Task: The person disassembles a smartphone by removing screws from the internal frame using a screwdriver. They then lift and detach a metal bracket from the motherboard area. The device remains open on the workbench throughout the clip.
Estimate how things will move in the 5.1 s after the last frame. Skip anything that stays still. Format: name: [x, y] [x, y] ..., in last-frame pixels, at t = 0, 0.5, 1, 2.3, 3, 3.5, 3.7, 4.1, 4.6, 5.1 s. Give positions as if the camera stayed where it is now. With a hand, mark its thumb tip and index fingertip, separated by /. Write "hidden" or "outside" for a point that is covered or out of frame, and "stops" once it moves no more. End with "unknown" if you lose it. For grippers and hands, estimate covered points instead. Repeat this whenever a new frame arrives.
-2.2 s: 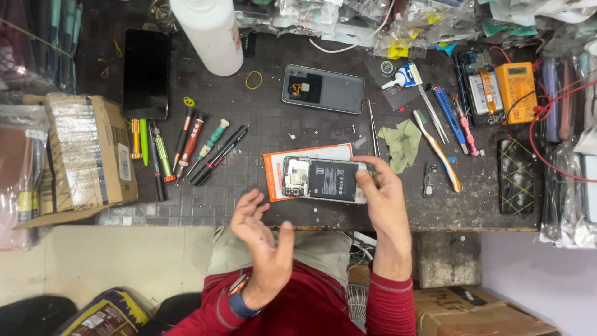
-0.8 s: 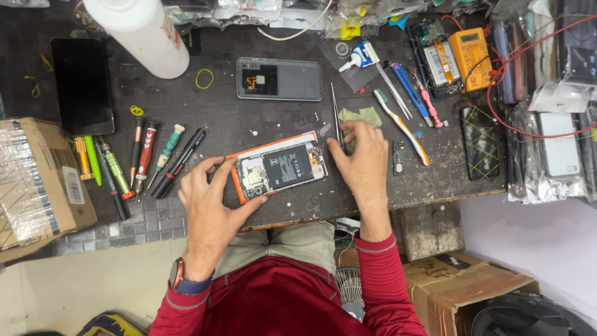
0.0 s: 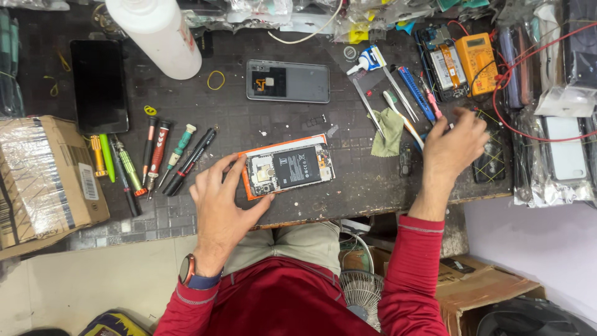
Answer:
pink precision screwdriver: [431, 99] [461, 113] [437, 146] [299, 179] [300, 179] [294, 181] [292, 182] [285, 190] [292, 187] [292, 185]
right hand: [444, 118]/[460, 109] [479, 124]/[481, 125] [471, 143]/[466, 137] [299, 184]/[320, 153] [298, 185]/[318, 153] [296, 181]/[317, 148] [293, 181]/[315, 150] [285, 191]/[304, 166] [292, 188]/[313, 160] [292, 188]/[311, 161]

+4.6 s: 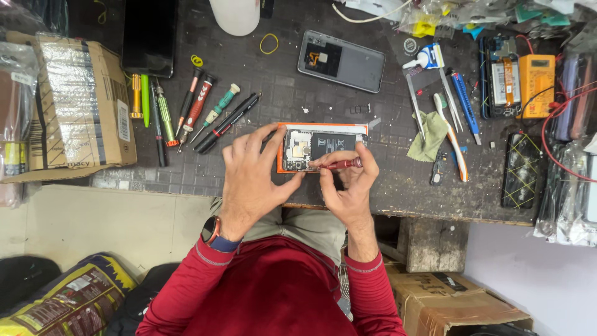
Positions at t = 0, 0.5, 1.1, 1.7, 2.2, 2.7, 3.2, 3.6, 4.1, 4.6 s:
pink precision screwdriver: [340, 165] [339, 164] [305, 174] [312, 175] hidden hidden hidden hidden hidden [338, 165]
left hand: [298, 175]/[281, 127] [296, 176]/[279, 128] [275, 162]/[264, 130] [265, 157]/[267, 122] [287, 177]/[282, 127] [287, 179]/[282, 129] [289, 179]/[284, 129] [290, 179]/[284, 129] [288, 178]/[282, 129] [305, 178]/[306, 158]
right hand: [324, 169]/[358, 144] [323, 169]/[354, 145] [305, 179]/[314, 175] [307, 179]/[310, 161] [318, 181]/[321, 161] [324, 190]/[316, 174] [321, 186]/[318, 167] [317, 183]/[321, 167] [312, 174]/[320, 166] [345, 167]/[344, 152]

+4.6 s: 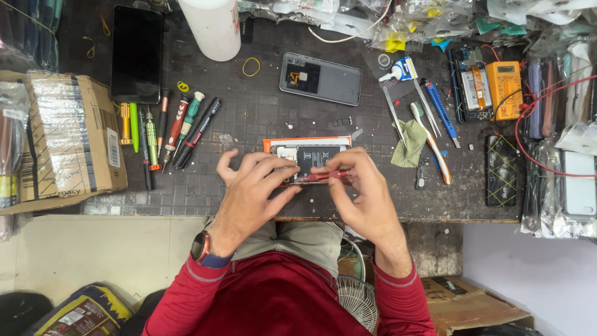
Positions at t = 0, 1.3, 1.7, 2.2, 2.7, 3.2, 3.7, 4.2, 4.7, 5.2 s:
pink precision screwdriver: [326, 175] [347, 165] [349, 166] [342, 161] [311, 166] [306, 172] hidden hidden hidden hidden
left hand: [297, 191]/[296, 171] [291, 179]/[286, 173] [283, 161]/[284, 155] [247, 153]/[248, 154] [260, 158]/[255, 160] [268, 162]/[261, 157] [270, 164]/[265, 153] stops
right hand: [334, 177]/[331, 163] [350, 163]/[365, 148] [349, 164]/[368, 149] [343, 161]/[356, 146] [293, 178]/[325, 146] [291, 180]/[312, 158] [281, 185]/[270, 173] [281, 184]/[273, 173] [282, 182]/[291, 173] [284, 172]/[291, 161]

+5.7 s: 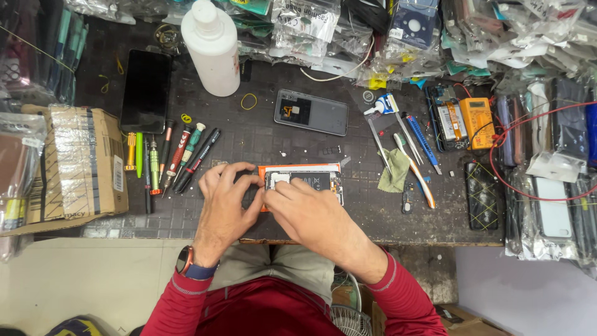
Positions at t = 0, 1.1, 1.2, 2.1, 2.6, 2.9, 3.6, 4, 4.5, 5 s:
pink precision screwdriver: hidden hidden hidden hidden hidden [287, 200] [316, 190] [375, 181] [336, 185] [326, 170]
left hand: [262, 194]/[258, 183] [258, 195]/[256, 184] [258, 194]/[256, 185] [259, 195]/[257, 185] [261, 195]/[259, 185] [261, 197]/[264, 188] [280, 208]/[278, 202] [312, 156]/[311, 153] [303, 146]/[302, 122] [283, 218]/[271, 167]
right hand: [276, 213]/[271, 200] [270, 221]/[273, 201] [268, 212]/[275, 199] [271, 213]/[280, 203] [271, 211]/[279, 201] [297, 199]/[295, 193] [320, 189]/[322, 185] [390, 184]/[394, 176] [322, 186]/[357, 169] [315, 172]/[339, 151]

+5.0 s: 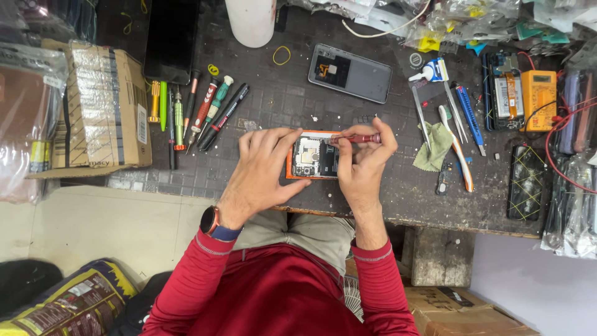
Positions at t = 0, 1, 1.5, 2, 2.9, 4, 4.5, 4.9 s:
pink precision screwdriver: [357, 139] [336, 138] hidden hidden hidden hidden [336, 135] [339, 136]
right hand: [344, 140]/[374, 119] [332, 140]/[336, 120] [331, 133]/[339, 126] [331, 135]/[333, 125] [331, 139]/[326, 126] [330, 136]/[330, 120] [338, 136]/[334, 123] [335, 133]/[334, 120]

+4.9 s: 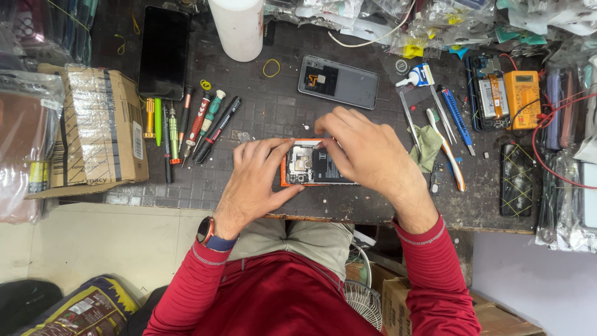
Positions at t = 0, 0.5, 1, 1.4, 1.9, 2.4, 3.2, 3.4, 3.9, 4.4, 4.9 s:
pink precision screwdriver: [330, 144] [335, 145] [355, 159] [385, 143] [352, 146] [337, 145] [320, 142] [315, 141] [333, 139] [316, 140] hidden
left hand: [301, 190]/[289, 141] [305, 192]/[288, 141] [317, 172]/[314, 166] [324, 127]/[327, 123] [295, 134]/[300, 119] [301, 198]/[285, 144] [297, 195]/[288, 146] stops
right hand: [326, 141]/[324, 128] [341, 149]/[340, 134] [362, 156]/[366, 151] [404, 143]/[402, 143] [338, 147]/[372, 134] [324, 149]/[351, 129] [306, 148]/[305, 125] [313, 147]/[307, 116] [316, 147]/[348, 116] [306, 149]/[310, 122] [303, 145]/[305, 132]

